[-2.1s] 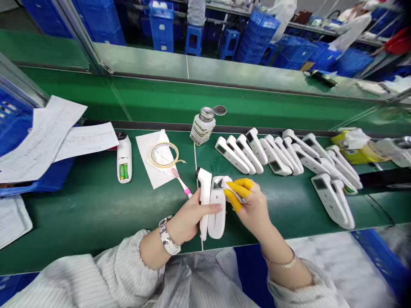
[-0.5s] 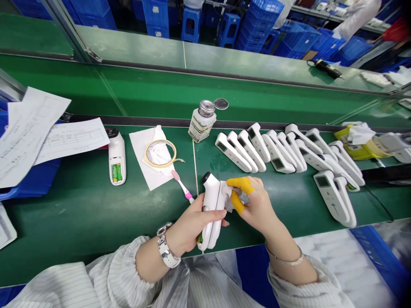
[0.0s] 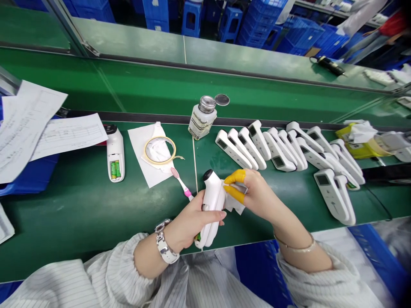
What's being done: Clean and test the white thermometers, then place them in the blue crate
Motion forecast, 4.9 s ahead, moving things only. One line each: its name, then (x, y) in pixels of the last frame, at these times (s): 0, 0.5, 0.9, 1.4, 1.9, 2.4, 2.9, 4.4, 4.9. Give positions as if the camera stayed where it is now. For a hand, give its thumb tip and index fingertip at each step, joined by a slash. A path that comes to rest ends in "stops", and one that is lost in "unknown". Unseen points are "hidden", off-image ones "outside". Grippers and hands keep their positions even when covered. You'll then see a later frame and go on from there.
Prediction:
white cleaning wipe: (234, 200) (234, 201) (232, 206) (234, 208) (233, 210) (229, 212) (251, 181) (234, 207) (241, 192)
left hand: (228, 213)/(221, 197) (228, 213)/(220, 197) (228, 214)/(221, 196) (229, 216)/(221, 199) (229, 216)/(222, 199) (227, 215)/(221, 200) (231, 222)/(226, 198) stops
right hand: (227, 187)/(224, 186) (225, 186)/(225, 188) (226, 191)/(224, 190) (227, 190)/(225, 190) (228, 192)/(226, 193) (229, 194)/(228, 195) (239, 203)/(230, 197) (230, 193)/(228, 194) (242, 185)/(240, 184)

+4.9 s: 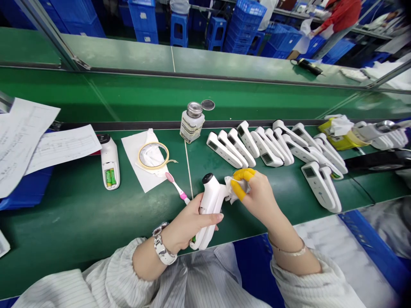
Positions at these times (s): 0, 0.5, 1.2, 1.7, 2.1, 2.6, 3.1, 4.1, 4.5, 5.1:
white thermometer: (215, 214) (215, 214) (215, 217) (216, 218) (216, 217) (215, 217) (214, 214) (214, 213) (213, 214) (213, 205)
white cleaning wipe: (233, 189) (232, 200) (231, 203) (231, 205) (231, 205) (230, 206) (228, 206) (228, 203) (227, 208) (232, 189)
left hand: (225, 215)/(218, 199) (226, 214)/(219, 200) (227, 217)/(219, 197) (227, 218)/(220, 196) (227, 217)/(220, 198) (227, 218)/(219, 199) (221, 211)/(216, 202) (221, 211)/(217, 203) (222, 213)/(216, 202) (203, 189)/(218, 196)
right hand: (234, 183)/(232, 182) (227, 195)/(223, 196) (226, 194)/(225, 195) (227, 194)/(226, 196) (227, 194)/(226, 196) (226, 195)/(225, 197) (223, 191)/(223, 195) (224, 185)/(221, 182) (218, 187)/(212, 186) (233, 205)/(225, 208)

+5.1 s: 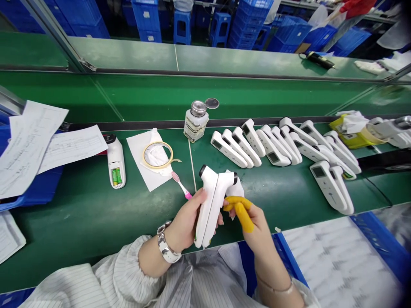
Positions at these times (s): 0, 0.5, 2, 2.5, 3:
white thermometer: (218, 205) (225, 205) (232, 203) (225, 212) (233, 206)
left hand: (207, 189)/(223, 196) (216, 196)/(217, 184) (219, 200)/(220, 188) (212, 191)/(212, 180) (201, 183)/(212, 183)
right hand: (238, 205)/(230, 209) (230, 204)/(224, 200) (241, 201)/(239, 187) (235, 199)/(227, 189) (241, 202)/(241, 183)

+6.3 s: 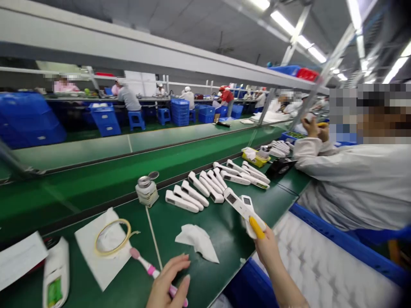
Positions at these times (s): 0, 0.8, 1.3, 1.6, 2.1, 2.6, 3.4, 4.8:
white thermometer: (240, 207) (142, 266) (144, 265) (144, 259) (154, 261) (155, 260) (156, 259) (159, 260)
white thermometer: (249, 210) (165, 254) (166, 252) (163, 251) (167, 253) (174, 252) (177, 253) (178, 250)
left hand: (188, 273)/(192, 264) (138, 245)/(152, 236) (143, 246)/(151, 236) (153, 249)/(147, 234) (162, 256)/(158, 234) (168, 256)/(163, 246) (165, 257)/(162, 236) (166, 254)/(166, 239)
right hand: (247, 219)/(243, 216) (172, 288)/(173, 254) (170, 291)/(172, 254) (171, 289)/(169, 255) (172, 284)/(173, 249) (177, 275)/(174, 254) (178, 275)/(177, 249) (178, 270)/(184, 238)

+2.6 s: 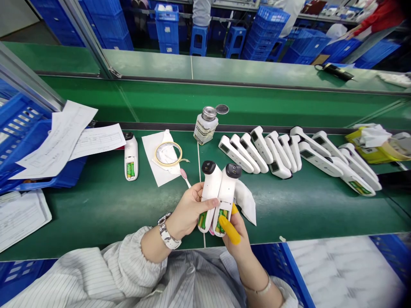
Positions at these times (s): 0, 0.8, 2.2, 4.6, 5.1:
left hand: (220, 199)/(213, 186) (219, 200)/(216, 179) (220, 197)/(218, 182) unknown
right hand: (220, 216)/(220, 198) (221, 216)/(224, 196) (223, 213)/(233, 191) (323, 237)/(321, 233) (342, 168)/(350, 164)

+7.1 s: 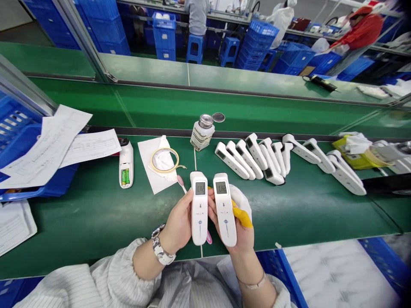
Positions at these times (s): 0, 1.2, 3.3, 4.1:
white thermometer: (200, 209) (202, 213) outside outside
white thermometer: (225, 210) (225, 208) hidden (192, 183)
left hand: (195, 187)/(210, 189) (200, 193)/(217, 196) outside outside

